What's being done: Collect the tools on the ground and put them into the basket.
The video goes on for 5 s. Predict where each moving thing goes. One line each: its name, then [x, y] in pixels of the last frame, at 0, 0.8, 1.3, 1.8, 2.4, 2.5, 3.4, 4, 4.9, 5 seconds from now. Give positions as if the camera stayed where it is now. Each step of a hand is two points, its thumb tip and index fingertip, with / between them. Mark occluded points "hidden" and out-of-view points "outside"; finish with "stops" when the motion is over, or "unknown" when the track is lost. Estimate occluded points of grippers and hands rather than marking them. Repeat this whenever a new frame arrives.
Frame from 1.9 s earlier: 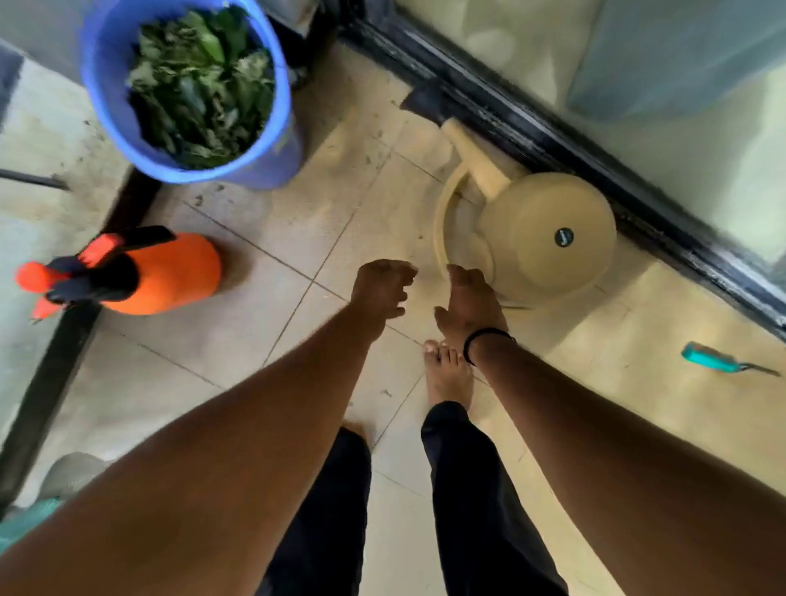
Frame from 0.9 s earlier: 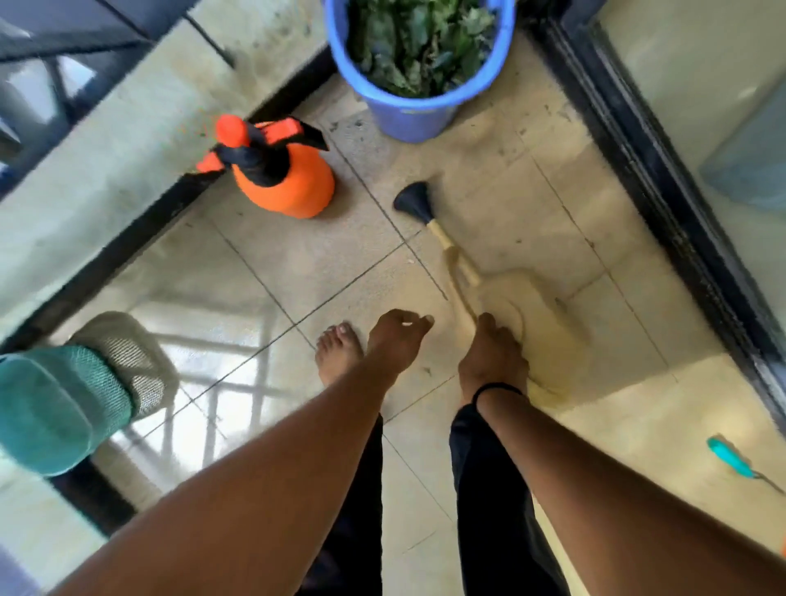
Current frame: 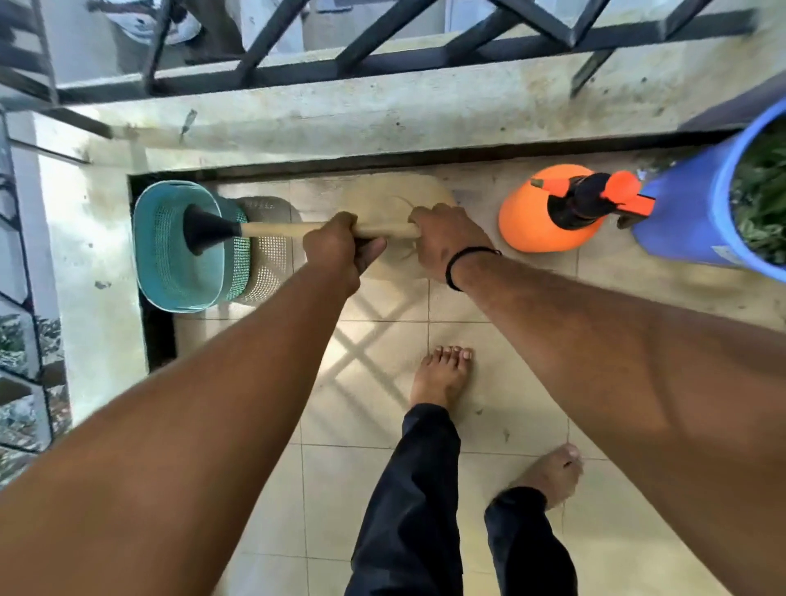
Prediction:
beige watering can: [391, 221] [418, 214] hidden hidden hidden hidden hidden hidden hidden hidden
left hand: [360, 217]/[360, 228] [408, 214]/[407, 242] unknown
right hand: [429, 241]/[421, 221] [488, 274]/[486, 243] unknown

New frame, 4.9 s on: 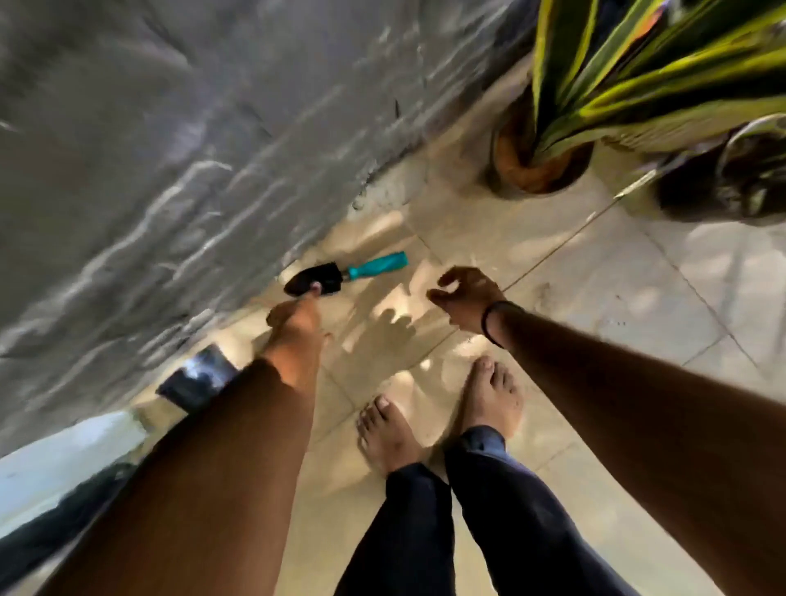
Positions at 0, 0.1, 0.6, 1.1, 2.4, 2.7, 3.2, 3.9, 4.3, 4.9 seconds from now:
black trowel with teal handle: [345, 274] [345, 274] [369, 294] hidden hidden hidden hidden hidden hidden outside
left hand: [325, 309]/[323, 327] [358, 359]/[345, 367] [363, 392]/[361, 383] unknown
right hand: [425, 294]/[434, 290] [416, 270]/[429, 264] [411, 287]/[426, 294] unknown

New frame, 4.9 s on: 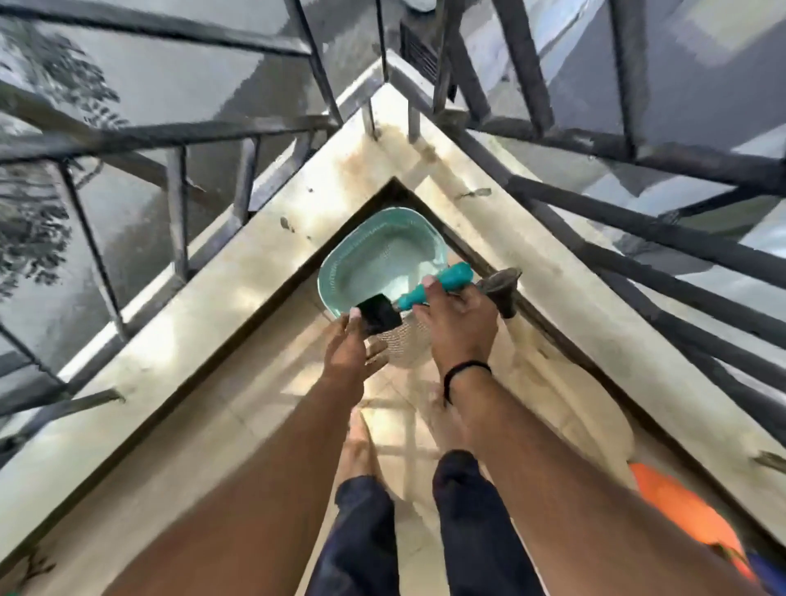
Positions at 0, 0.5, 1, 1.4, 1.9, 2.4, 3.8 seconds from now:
black trowel with teal handle: [399, 305] [377, 279] [379, 286] stops
three-pronged hand rake with teal handle: [31, 569] [31, 569] [31, 569] [31, 569] [31, 569] [31, 569] outside
left hand: [360, 311]/[372, 317] [358, 295]/[371, 305] [355, 316]/[362, 322] unknown
right hand: [423, 277]/[429, 284] [402, 250]/[412, 267] [398, 266]/[387, 273] unknown

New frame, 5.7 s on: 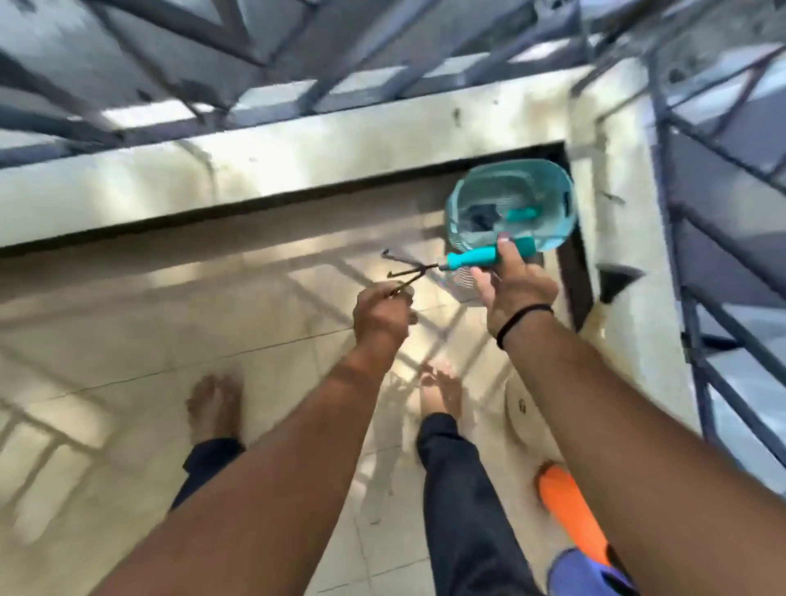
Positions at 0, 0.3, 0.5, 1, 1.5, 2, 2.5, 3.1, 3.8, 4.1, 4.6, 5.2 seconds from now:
three-pronged hand rake with teal handle: [452, 262] [518, 232] [523, 212] [520, 223] stops
left hand: [405, 298]/[406, 293] [485, 275]/[491, 264] [497, 261]/[501, 255] [636, 275]/[617, 284] unknown
right hand: [496, 241]/[497, 251] [591, 205]/[584, 219] [589, 191]/[587, 209] [682, 269]/[706, 254] unknown

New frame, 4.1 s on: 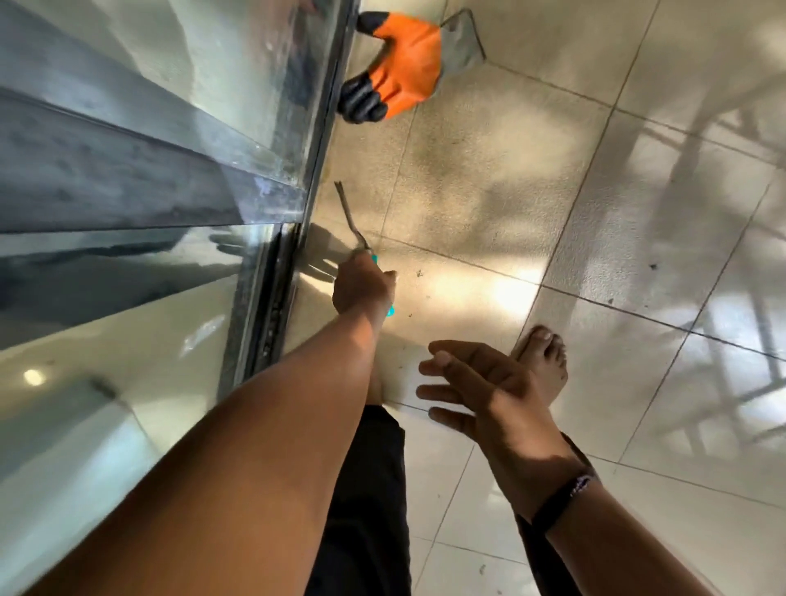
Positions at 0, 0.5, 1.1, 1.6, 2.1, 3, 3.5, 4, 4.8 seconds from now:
thin metal weeder with teal handle: [368, 254] [400, 255] hidden hidden hidden hidden hidden hidden outside
left hand: [393, 267]/[367, 262] [420, 263]/[407, 263] unknown
right hand: [435, 361]/[428, 352] [488, 315]/[484, 289] unknown

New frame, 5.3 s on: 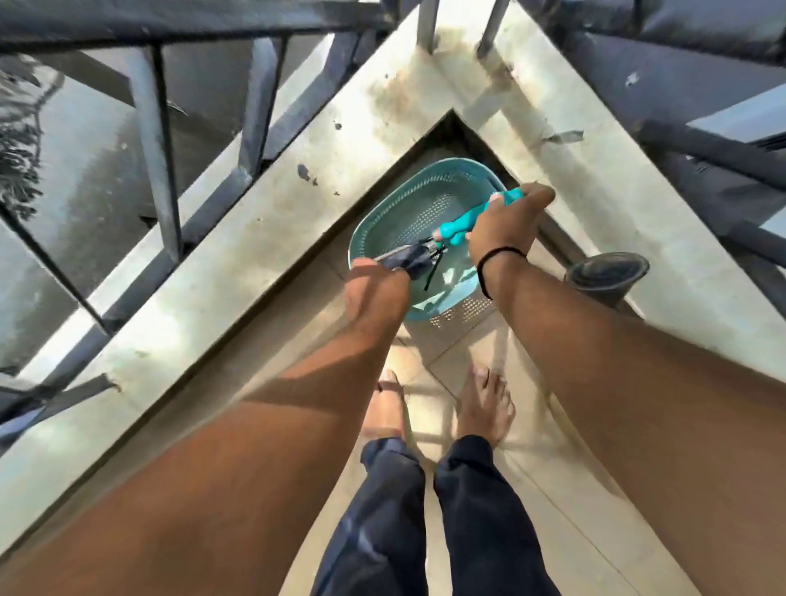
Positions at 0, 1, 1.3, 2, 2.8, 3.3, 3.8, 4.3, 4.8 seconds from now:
thin metal weeder with teal handle: [448, 231] [444, 215] [443, 211] hidden hidden hidden hidden hidden hidden

